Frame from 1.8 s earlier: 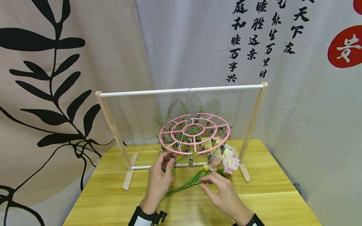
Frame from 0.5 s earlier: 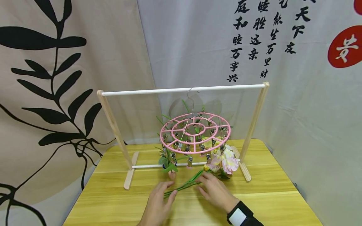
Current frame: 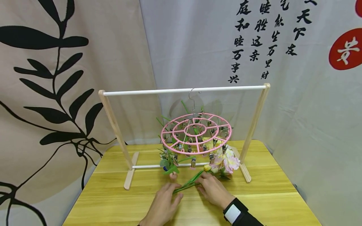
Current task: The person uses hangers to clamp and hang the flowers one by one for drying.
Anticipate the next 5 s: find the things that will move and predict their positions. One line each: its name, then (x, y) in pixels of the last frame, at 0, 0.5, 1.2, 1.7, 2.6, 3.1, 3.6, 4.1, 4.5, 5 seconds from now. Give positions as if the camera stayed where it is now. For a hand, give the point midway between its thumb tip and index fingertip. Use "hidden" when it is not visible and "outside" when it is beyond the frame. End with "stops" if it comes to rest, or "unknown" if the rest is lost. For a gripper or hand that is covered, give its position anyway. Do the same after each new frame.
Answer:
white tulip: (196, 182) (202, 178) (202, 179) (200, 182) (209, 182) (214, 180) (221, 174) (220, 172) (217, 172) (213, 172)
pink rose with stem: (207, 180) (203, 185) (203, 188) (206, 186) stops
left hand: (181, 191) (183, 193) (185, 191) (183, 186) (181, 174) (182, 168) (208, 172) (208, 164) (203, 163) (201, 160)
right hand: (194, 186) (196, 188) (197, 191) (198, 189) (203, 184) (211, 181) (216, 178) (216, 175) (213, 174) (210, 172)

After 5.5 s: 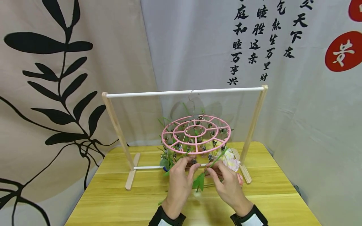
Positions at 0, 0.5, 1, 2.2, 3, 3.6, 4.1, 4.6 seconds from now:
white tulip: (206, 170) (200, 170) (200, 166) (191, 163) (190, 161) stops
left hand: (196, 162) (192, 162) (191, 162) (189, 162) (188, 159) (185, 159) (178, 171) (182, 183)
right hand: (205, 170) (201, 167) (200, 166) (194, 166) (195, 168) (199, 179) (202, 186) (202, 187)

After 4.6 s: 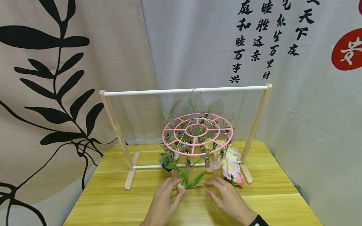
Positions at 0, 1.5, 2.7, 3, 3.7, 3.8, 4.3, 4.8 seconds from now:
pink rose with stem: (204, 186) (208, 193) (208, 195) (209, 192) (210, 190) (209, 189) (214, 184) (216, 180)
left hand: (183, 185) (193, 199) (186, 186) (185, 177) (179, 160) (179, 158) stops
right hand: (203, 188) (206, 195) (206, 196) (207, 193) (210, 192) (210, 191) (215, 186) (216, 183)

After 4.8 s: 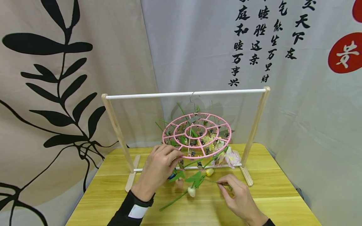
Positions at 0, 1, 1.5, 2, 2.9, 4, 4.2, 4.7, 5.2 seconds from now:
pink rose with stem: (215, 182) (220, 177) (219, 179) (216, 178) (208, 176) (201, 170) (201, 168) (198, 168) (197, 167)
left hand: (181, 158) (164, 149) (157, 148) (179, 172) (193, 161) stops
right hand: (216, 185) (217, 182) (215, 183) (211, 182) (205, 175) (200, 170) (199, 171) stops

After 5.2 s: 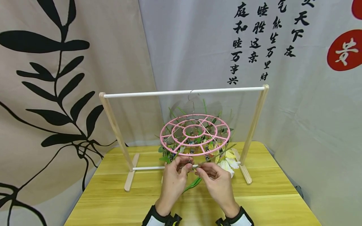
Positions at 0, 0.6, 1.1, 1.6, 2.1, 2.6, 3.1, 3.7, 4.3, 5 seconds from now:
yellow tulip: (190, 187) (190, 187) (190, 187) (190, 187) (189, 188) (189, 198) (191, 197) (197, 194) (210, 183) (221, 174)
left hand: (190, 161) (183, 166) (167, 188) (164, 205) (164, 208) (164, 204) (164, 200) (165, 183) (196, 177) (205, 167)
right hand: (195, 168) (195, 185) (187, 195) (180, 202) (177, 203) (181, 202) (187, 198) (192, 194) (206, 184) (217, 171)

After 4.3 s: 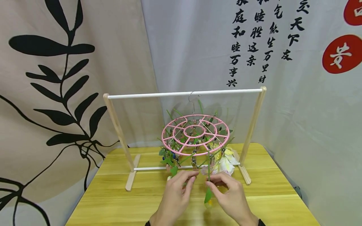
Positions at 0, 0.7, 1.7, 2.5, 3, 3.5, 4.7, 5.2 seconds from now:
yellow tulip: (209, 180) (219, 172) (212, 168) (208, 167) (208, 167) (206, 166) (201, 167) (199, 166)
left hand: (195, 176) (205, 167) (199, 165) (196, 161) (196, 161) (194, 163) stops
right hand: (205, 183) (216, 170) (210, 167) (206, 167) (205, 167) (204, 167) (199, 168) (197, 167)

